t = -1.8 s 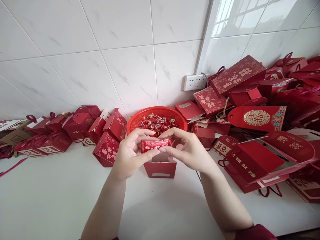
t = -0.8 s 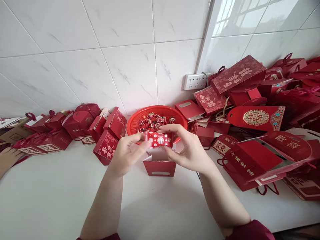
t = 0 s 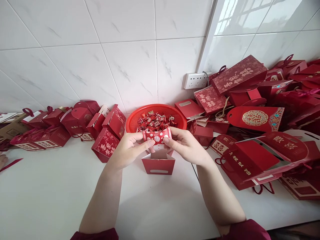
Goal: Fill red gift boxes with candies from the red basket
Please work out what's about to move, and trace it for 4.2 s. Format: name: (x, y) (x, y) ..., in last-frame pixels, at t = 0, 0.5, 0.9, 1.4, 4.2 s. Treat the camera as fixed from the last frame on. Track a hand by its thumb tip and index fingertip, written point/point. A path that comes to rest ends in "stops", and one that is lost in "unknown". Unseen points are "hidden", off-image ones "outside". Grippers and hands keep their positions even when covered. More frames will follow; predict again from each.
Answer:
open red gift box with window: (158, 162) (158, 162) (159, 161) (159, 159) (166, 178)
red polka-dot candy packet: (158, 137) (167, 133) (177, 190) (194, 226) hidden
left hand: (155, 140)/(155, 148) (151, 147)/(154, 144) (152, 155)/(154, 153) (152, 157)/(154, 149) (80, 174)/(144, 170)
right hand: (162, 138)/(162, 143) (173, 134)/(177, 144) (169, 145)/(167, 150) (200, 233)/(186, 219) (170, 224)/(146, 215)

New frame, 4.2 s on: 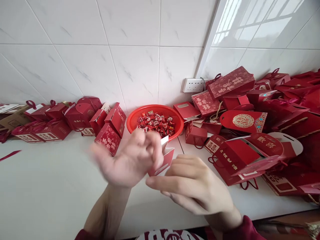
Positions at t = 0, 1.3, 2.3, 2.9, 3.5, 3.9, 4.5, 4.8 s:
open red gift box with window: (164, 159) (164, 159) (155, 158) (161, 158) (162, 157) (156, 151) (158, 157) (156, 155)
red snack packet with dark picture: hidden hidden hidden hidden hidden hidden (174, 131) (171, 155)
left hand: (99, 147)/(147, 150) (125, 119)/(148, 117) (156, 152)/(157, 158) (158, 161)/(167, 159) (157, 159)/(166, 158) (146, 155)/(159, 152) (150, 162)/(161, 157) (153, 158)/(163, 154)
right hand: (166, 191)/(148, 183) (150, 162)/(138, 158) (180, 128)/(177, 127) unknown

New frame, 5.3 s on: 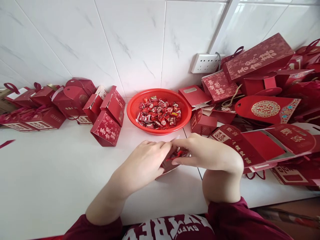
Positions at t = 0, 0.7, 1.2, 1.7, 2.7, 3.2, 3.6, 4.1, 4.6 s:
open red gift box with window: (170, 162) (162, 153) (163, 154) (161, 151) (153, 146) (154, 150) (154, 150) (158, 149) (157, 153)
red and white candy packet: hidden hidden hidden hidden (142, 102) (163, 114) (160, 118) (162, 135) (164, 150)
left hand: (165, 162)/(166, 159) (151, 140)/(166, 143) (155, 155)/(168, 150) (150, 149)/(165, 147) (148, 132)/(154, 129) (157, 125)/(155, 131) (154, 126)/(150, 132) (153, 157)/(163, 146) (155, 160)/(157, 153)
right hand: (174, 161)/(172, 160) (178, 152)/(177, 159) (171, 131)/(164, 132) (164, 122)/(154, 120) (141, 111)/(143, 107) (163, 112)/(148, 114) (163, 113)/(159, 126) (167, 134)/(159, 133) (163, 152)/(162, 154)

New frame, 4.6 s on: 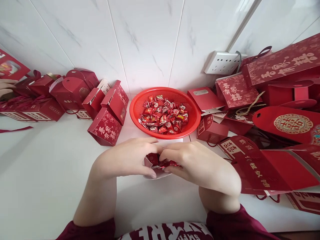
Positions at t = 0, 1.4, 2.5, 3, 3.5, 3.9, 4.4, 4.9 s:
open red gift box with window: (161, 164) (168, 165) (162, 158) (163, 160) stops
left hand: (158, 174)/(161, 165) (154, 174)/(171, 170) (153, 161)/(169, 159) (156, 165)/(169, 160) (157, 165)/(169, 159) (158, 164)/(169, 159) (157, 164)/(169, 159) (155, 168)/(170, 163)
right hand: (168, 165)/(166, 168) (169, 132)/(170, 138) (172, 126)/(169, 127) unknown

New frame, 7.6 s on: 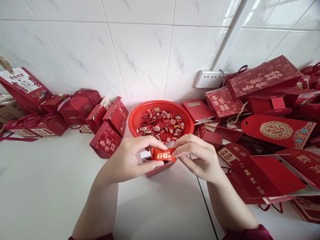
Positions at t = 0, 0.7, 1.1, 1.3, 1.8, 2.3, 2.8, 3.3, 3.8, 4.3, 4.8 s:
orange-red candy with gold lettering: (163, 155) (165, 148) (167, 155) (167, 153) (161, 143) (154, 133) (149, 134) (153, 137) (149, 135) stops
left hand: (161, 161)/(166, 150) (164, 154)/(171, 142) (162, 155)/(168, 148) (159, 155)/(169, 146) (158, 143)/(161, 140) (151, 128)/(160, 134) (148, 129)/(155, 133) (151, 130)/(159, 135) (147, 129)/(154, 135) (146, 129)/(153, 135) (146, 129)/(152, 135)
right hand: (179, 153)/(173, 158) (174, 157)/(171, 154) (169, 164)/(170, 154) (170, 160)/(171, 154) (172, 154)/(167, 140) (156, 167)/(141, 154) (158, 166)/(146, 154) (157, 169)/(144, 158) (156, 172)/(141, 162) (156, 172)/(141, 161) (156, 171)/(143, 157)

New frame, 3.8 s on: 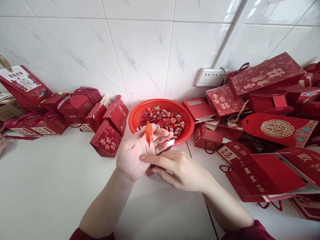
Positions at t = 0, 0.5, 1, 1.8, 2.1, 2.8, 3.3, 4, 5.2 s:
open red gift box with window: (154, 167) (154, 167) (154, 167) (154, 167) (154, 167) (160, 161) (165, 176) (164, 167) (162, 158)
orange-red candy with gold lettering: (149, 133) (148, 133) (147, 134) (156, 138) (166, 147) hidden hidden hidden hidden
left hand: (147, 127)/(155, 133) (146, 127)/(153, 134) (146, 127)/(152, 133) (150, 132)/(155, 136) (166, 148)/(167, 145) (155, 149)/(155, 152) (161, 179)/(166, 163) (158, 165)/(163, 156) (156, 147)/(159, 149)
right hand: (156, 170)/(142, 160) (156, 170)/(142, 159) (157, 169)/(144, 155) (164, 164)/(157, 149) (167, 152)/(166, 149) (176, 151)/(169, 148) (189, 146)/(184, 144) (175, 164)/(169, 159) (175, 148)/(168, 149)

